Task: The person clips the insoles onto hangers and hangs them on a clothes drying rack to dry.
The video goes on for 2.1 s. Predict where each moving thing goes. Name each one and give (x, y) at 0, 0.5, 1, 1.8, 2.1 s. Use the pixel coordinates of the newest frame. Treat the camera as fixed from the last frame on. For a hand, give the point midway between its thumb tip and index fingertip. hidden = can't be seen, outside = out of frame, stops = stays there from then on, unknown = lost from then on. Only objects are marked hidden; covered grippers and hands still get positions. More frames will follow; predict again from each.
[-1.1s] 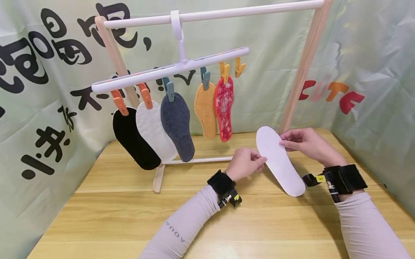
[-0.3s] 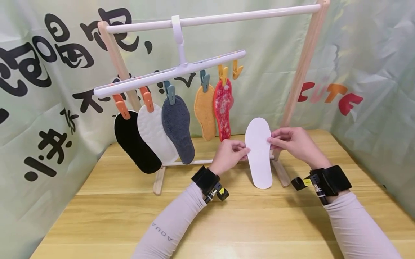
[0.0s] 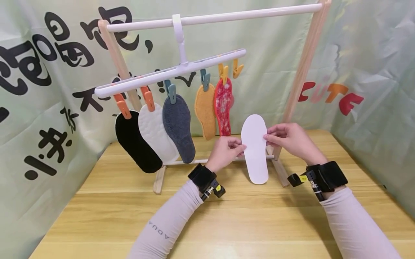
smooth white insole: (255, 149) (249, 144) (248, 139) stops
left hand: (250, 148) (244, 142) (242, 138) stops
right hand: (269, 137) (262, 116) (251, 75) (242, 66) (240, 64)

